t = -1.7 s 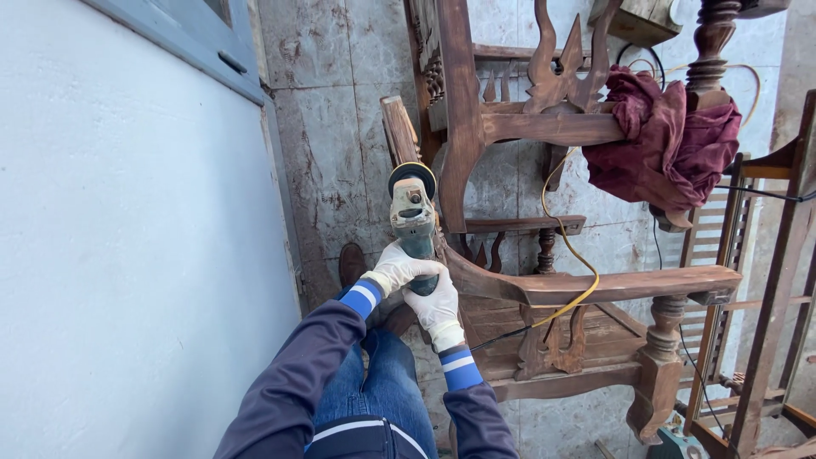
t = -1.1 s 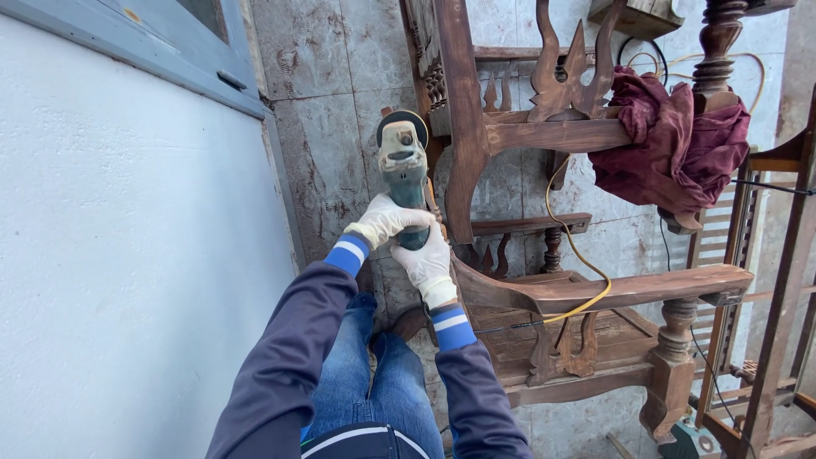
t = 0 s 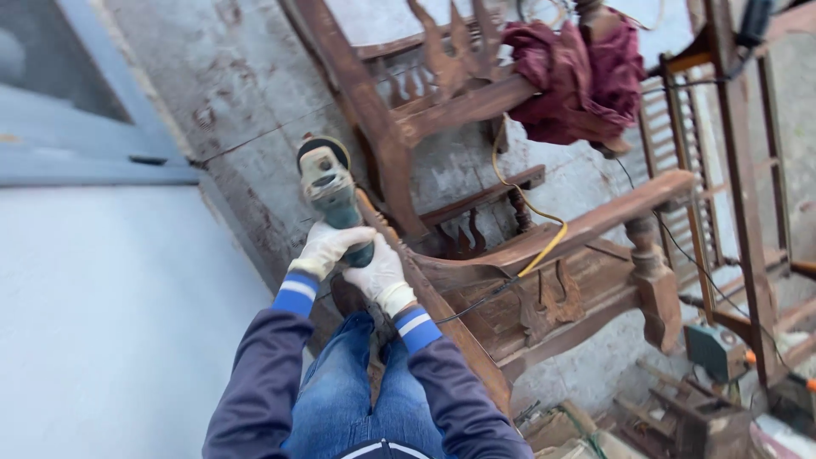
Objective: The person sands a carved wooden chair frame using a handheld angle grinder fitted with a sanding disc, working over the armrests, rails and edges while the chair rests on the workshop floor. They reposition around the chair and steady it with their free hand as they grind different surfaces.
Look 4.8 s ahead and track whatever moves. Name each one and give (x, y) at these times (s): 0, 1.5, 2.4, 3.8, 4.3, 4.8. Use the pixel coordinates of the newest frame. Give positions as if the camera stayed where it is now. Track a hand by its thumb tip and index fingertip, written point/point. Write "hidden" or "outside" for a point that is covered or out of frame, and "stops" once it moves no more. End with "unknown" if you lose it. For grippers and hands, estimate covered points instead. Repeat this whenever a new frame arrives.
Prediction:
teal angle grinder with sanding disc: (331, 194) (447, 338) (469, 331) (445, 325) (447, 325) (441, 358)
left hand: (367, 231)/(363, 227) (480, 374)/(467, 360) (503, 372)/(487, 358) (481, 368)/(466, 353) (482, 373)/(465, 356) (483, 404)/(470, 390)
right hand: (344, 266)/(363, 240) (458, 403)/(468, 370) (467, 394)/(479, 364) (451, 392)/(464, 359) (444, 391)/(462, 359) (454, 416)/(468, 386)

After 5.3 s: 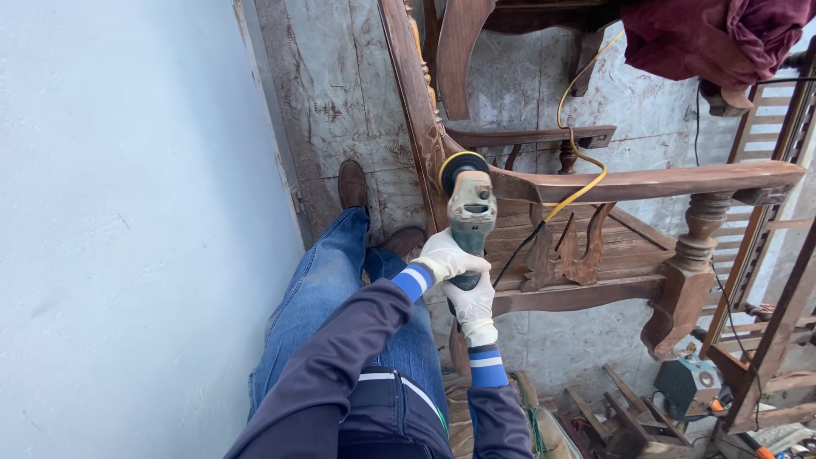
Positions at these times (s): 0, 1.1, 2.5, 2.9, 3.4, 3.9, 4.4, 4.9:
teal angle grinder with sanding disc: (472, 212) (467, 218) (435, 204) (435, 181) (422, 227) (443, 274) (459, 246) (449, 203)
left hand: (485, 265)/(469, 244) (481, 271)/(462, 246) (460, 252)/(451, 237) (459, 228)/(450, 214) (452, 271)/(445, 258) (466, 321)/(459, 309) (474, 299)/(460, 274) (474, 252)/(460, 234)
right hand: (443, 278)/(468, 261) (441, 286)/(465, 268) (427, 272)/(453, 245) (425, 250)/(453, 225) (422, 290)/(455, 262) (436, 337)/(466, 308) (440, 314)/(465, 296) (439, 274)/(463, 250)

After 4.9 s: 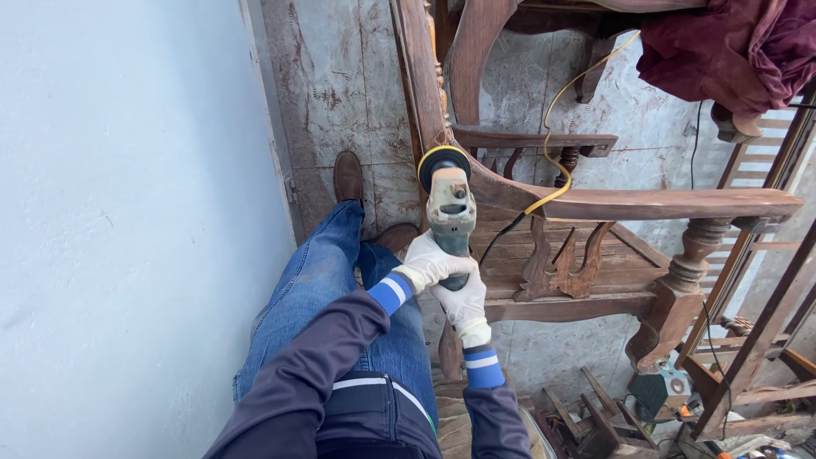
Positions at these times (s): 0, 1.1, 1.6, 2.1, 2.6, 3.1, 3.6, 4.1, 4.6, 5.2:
teal angle grinder with sanding disc: (450, 210) (441, 183) (446, 168) (448, 160) (436, 202) (442, 199) (453, 153) (428, 49) outside (389, 159)
left hand: (472, 264)/(458, 243) (475, 233)/(467, 224) (489, 206)/(478, 199) (504, 191)/(491, 179) (497, 215)/(486, 206) (498, 218)/(488, 210) (502, 196)/(486, 179) (475, 101)/(460, 90) outside (424, 217)/(417, 206)
right hand: (432, 280)/(458, 257) (447, 252)/(466, 229) (470, 241)/(482, 212) (492, 232)/(498, 198) (500, 255)/(496, 213) (495, 259)/(495, 223) (469, 234)/(487, 202) (438, 145)/(461, 110) (404, 43)/(437, 19) (392, 246)/(415, 220)

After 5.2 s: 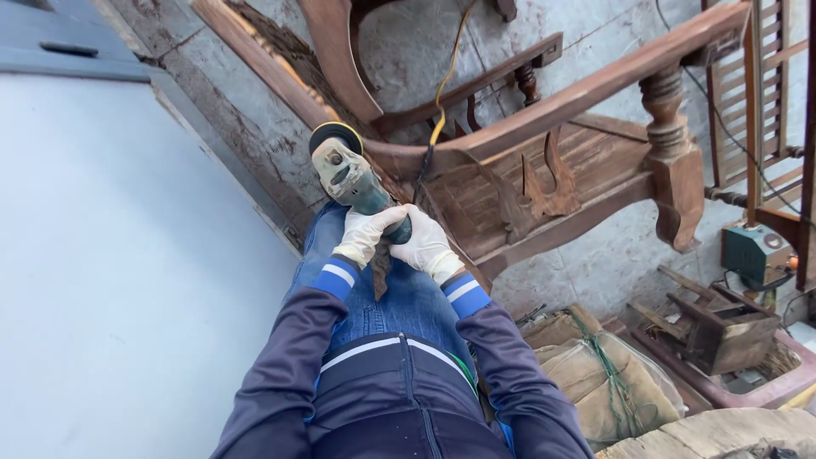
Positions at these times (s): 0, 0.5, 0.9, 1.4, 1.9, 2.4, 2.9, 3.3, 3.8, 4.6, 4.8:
teal angle grinder with sanding disc: (352, 180) (431, 277) (485, 330) (616, 401) (595, 385) (661, 328) (545, 274) (487, 236) (427, 170) (420, 158) (428, 178)
yellow and black power cord: (439, 128) (439, 128) (439, 128) (439, 128) (657, 148) (768, 148) (716, 133) (716, 133) hidden hidden hidden
left hand: (400, 210)/(393, 205) (479, 297)/(471, 285) (535, 348)/(531, 331) (666, 447)/(656, 424) (647, 411)/(628, 383) (711, 336)/(687, 313) (601, 280)/(576, 265) (542, 245)/(523, 231) (478, 170)/(467, 162) (470, 157)/(458, 151) (476, 169)/(466, 160)
right hand: (388, 245)/(396, 216) (471, 323)/(478, 297) (536, 371)/(545, 340) (702, 433)/(710, 393) (748, 214)/(740, 221) outside/(804, 169) (589, 318)/(594, 255) (532, 276)/(530, 231) (482, 206)/(472, 167) (482, 192)/(471, 154) (487, 201)/(472, 165)

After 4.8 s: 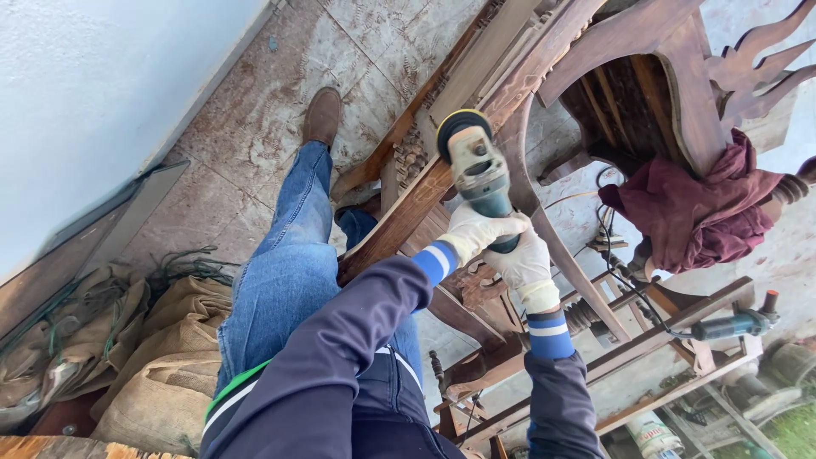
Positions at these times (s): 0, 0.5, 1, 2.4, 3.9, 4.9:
teal angle grinder with sanding disc: (479, 173) (465, 179) (472, 186) (454, 204) (466, 190) (487, 187)
left hand: (521, 225)/(508, 206) (513, 224)/(501, 212) (517, 231)/(506, 219) (501, 241)/(484, 224) (505, 237)/(495, 226) (531, 234)/(517, 222)
right hand: (479, 245)/(506, 214) (475, 252)/(499, 223) (482, 262)/(505, 232) (467, 271)/(492, 234) (470, 266)/(493, 236) (494, 261)/(518, 230)

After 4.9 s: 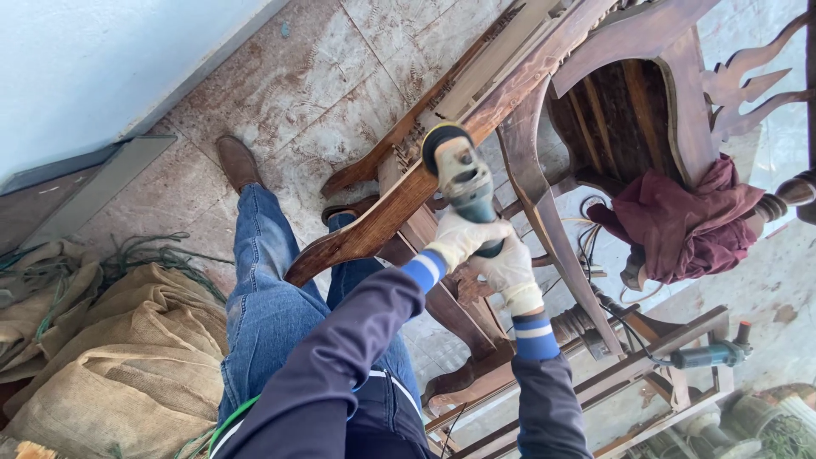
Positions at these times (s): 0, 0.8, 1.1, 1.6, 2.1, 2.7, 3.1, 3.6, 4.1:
teal angle grinder with sanding disc: (463, 180) (442, 210) (455, 200) (430, 214) (380, 240) (330, 270) (372, 248) (327, 294) (436, 193)
left hand: (505, 228)/(490, 217) (492, 244)/(481, 231) (497, 240)/(479, 228) (470, 260)/(457, 242) (418, 286)/(409, 268) (372, 301)/(363, 283) (402, 297)/(394, 276) (373, 323)/(366, 304) (459, 249)/(445, 229)
right hand: (466, 255)/(490, 225) (462, 274)/(484, 243) (463, 268)/(488, 238) (439, 283)/(465, 251) (393, 305)/(420, 269) (362, 328)/(376, 290) (381, 319)/(404, 284) (361, 346)/(375, 306) (419, 267)/(449, 238)

